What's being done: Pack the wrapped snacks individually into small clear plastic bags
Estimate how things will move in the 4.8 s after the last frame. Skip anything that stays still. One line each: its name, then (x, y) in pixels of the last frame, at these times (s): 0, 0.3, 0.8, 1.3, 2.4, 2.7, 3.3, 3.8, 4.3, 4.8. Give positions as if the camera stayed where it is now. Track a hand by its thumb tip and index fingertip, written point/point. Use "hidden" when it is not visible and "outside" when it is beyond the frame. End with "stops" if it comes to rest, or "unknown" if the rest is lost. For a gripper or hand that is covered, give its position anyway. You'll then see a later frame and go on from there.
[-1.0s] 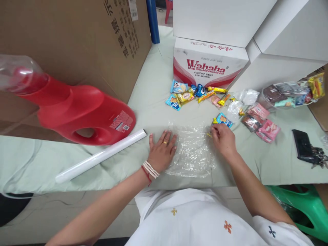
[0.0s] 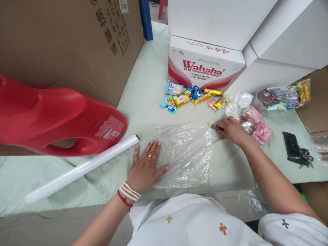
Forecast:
clear plastic wrap sheet: (184, 155) (184, 155) (184, 155) (184, 155) (184, 155) (184, 155) (182, 157) (177, 145) stops
yellow snack bar: (216, 127) (215, 103) (230, 105) (229, 99) (175, 154) (176, 154) (185, 154) (185, 154) (185, 154) (189, 152)
yellow snack bar: (202, 98) (202, 98) (226, 98) (226, 97) (174, 150) (175, 150) (184, 149) (184, 149) (184, 149) (186, 147)
yellow snack bar: (220, 103) (220, 103) (220, 103) (223, 96) (173, 146) (174, 146) (183, 144) stops
left hand: (166, 165)/(161, 143) (166, 165)/(161, 144) (165, 164)/(161, 143) (171, 163)/(163, 144) (173, 164)/(164, 146) (169, 164)/(161, 147) (153, 181)/(167, 171) (159, 163)/(160, 168) (147, 152)/(148, 146) (178, 154)/(184, 149)
right hand: (218, 130)/(215, 126) (213, 104)/(210, 101) (222, 96)/(218, 90) (222, 105)/(225, 100) (179, 156)/(174, 147) (178, 156)/(173, 145) (208, 171)/(206, 171) (200, 142)/(201, 145) (191, 127)/(188, 124) (182, 135)/(182, 136)

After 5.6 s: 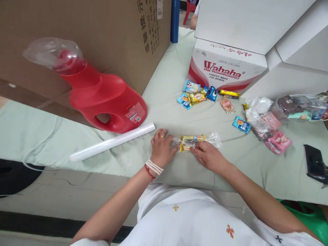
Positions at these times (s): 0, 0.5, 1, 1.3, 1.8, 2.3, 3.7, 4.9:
clear plastic wrap sheet: (196, 141) (201, 139) (201, 141) (196, 138) (264, 148) (294, 128) (292, 131) (292, 131)
clear plastic wrap sheet: (254, 118) (254, 118) (254, 118) (254, 118) (254, 118) (254, 118) (259, 121) (191, 151)
yellow snack bar: (191, 146) (197, 142) (200, 146) (195, 138) (259, 148) (291, 128) (290, 132) (290, 132)
yellow snack bar: (192, 141) (199, 139) (200, 141) (195, 137) (264, 148) (294, 128) (292, 131) (292, 131)
yellow snack bar: (193, 138) (199, 136) (199, 137) (196, 135) (270, 147) (298, 127) (295, 131) (295, 131)
left hand: (177, 142)/(174, 138) (191, 141)/(193, 143) (193, 142)/(188, 136) (192, 143)/(191, 141) (203, 158)/(200, 146) (184, 157)/(179, 150) (191, 157)/(192, 159) (184, 147)/(180, 145)
right hand: (196, 153)/(189, 150) (202, 149)/(195, 147) (211, 140)/(210, 141) (196, 144)/(191, 142) (269, 150)/(270, 144) (292, 127)/(293, 127) (262, 128)/(261, 128) (209, 156)/(209, 157)

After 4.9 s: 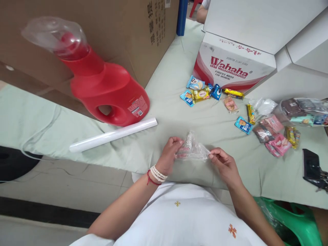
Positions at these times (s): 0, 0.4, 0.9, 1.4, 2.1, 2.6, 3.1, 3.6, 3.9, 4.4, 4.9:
clear plastic wrap sheet: (192, 149) (205, 147) (190, 145) (192, 139) (197, 136) (197, 140) (202, 143) (202, 146) (220, 145) (232, 156) (238, 140)
left hand: (185, 145)/(181, 142) (186, 144)/(184, 153) (181, 141)/(183, 147) (181, 144)/(176, 137) (197, 156)/(197, 158) (188, 144)/(186, 147) (191, 148)/(189, 151) (188, 149)/(183, 152) (176, 131)/(170, 122) (215, 150)/(212, 158) (221, 140)/(218, 150)
right hand: (210, 155)/(209, 156) (236, 146)/(234, 144) (212, 143)/(204, 147) (199, 149)/(201, 154) (206, 150)/(203, 154) (205, 151)/(205, 153) (213, 148)/(212, 147) (217, 153)/(218, 157) (241, 161)/(239, 164) (243, 159)/(241, 159) (246, 145)/(242, 143)

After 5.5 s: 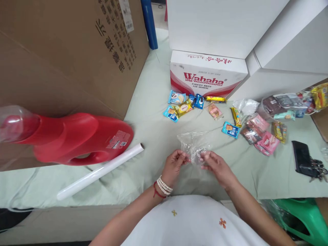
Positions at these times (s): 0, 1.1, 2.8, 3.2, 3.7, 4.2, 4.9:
clear plastic wrap sheet: (195, 148) (198, 147) (222, 147) (187, 143) (193, 149) (191, 149) (197, 156)
left hand: (186, 152)/(185, 156) (182, 156)/(179, 159) (223, 155)/(216, 151) (165, 133)/(162, 139) (175, 157)/(185, 148) (167, 135)/(166, 138) (180, 161)/(178, 142)
right hand: (209, 150)/(203, 153) (221, 149)/(223, 151) (205, 165)/(203, 166) (207, 152)/(207, 156) (207, 153)/(208, 157) (217, 151)/(217, 153) (225, 193)/(216, 187)

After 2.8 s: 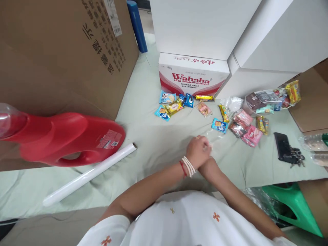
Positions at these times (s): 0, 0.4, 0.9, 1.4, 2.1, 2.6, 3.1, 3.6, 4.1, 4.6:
clear plastic wrap sheet: (213, 142) (180, 141) (186, 146) (183, 147) (190, 153) (192, 155) stops
yellow snack bar: (224, 113) (224, 113) (224, 113) (224, 113) (224, 113) (222, 109) (201, 98) (205, 101) (211, 105) (211, 105)
yellow and red snack bar: (204, 97) (204, 97) (204, 97) (204, 97) (204, 97) (204, 97) (203, 96) (205, 98) (213, 101) (213, 103)
left hand: (211, 147)/(205, 144) (156, 130)/(154, 138) (168, 154)/(177, 144) (158, 133)/(158, 136) (173, 158)/(170, 140) unknown
right hand: (197, 159)/(195, 161) (198, 147)/(199, 150) (198, 148)/(200, 151) (208, 145)/(208, 148) (217, 184)/(208, 179) (218, 111)/(224, 111) (206, 101)/(204, 96) (207, 104)/(208, 98) (215, 107)/(218, 104) (209, 110)/(215, 111)

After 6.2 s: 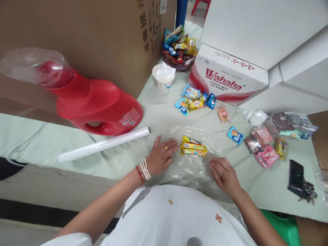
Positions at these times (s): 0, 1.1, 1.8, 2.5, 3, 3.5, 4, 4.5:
clear plastic wrap sheet: (195, 154) (188, 151) (192, 143) (187, 146) (191, 152) (194, 153) (190, 155) (200, 159)
yellow snack bar: (193, 150) (188, 157) (196, 157) (196, 157) (189, 156) (194, 157) (190, 158) (200, 162)
yellow and red snack bar: (194, 143) (189, 151) (196, 151) (195, 152) (191, 150) (194, 150) (191, 152) (204, 160)
left hand: (170, 157)/(181, 149) (168, 161)/(179, 154) (174, 142)/(173, 142) (187, 153)/(190, 152) (178, 144)/(175, 140) (191, 152)/(193, 153) (191, 153)/(189, 151) (207, 174)/(214, 164)
right hand: (211, 168)/(205, 162) (193, 166)/(191, 151) (217, 152)/(214, 151) (201, 149)/(193, 147) (200, 161)/(189, 158) (204, 158)/(198, 151) (202, 157)/(198, 158) (211, 166)/(205, 158)

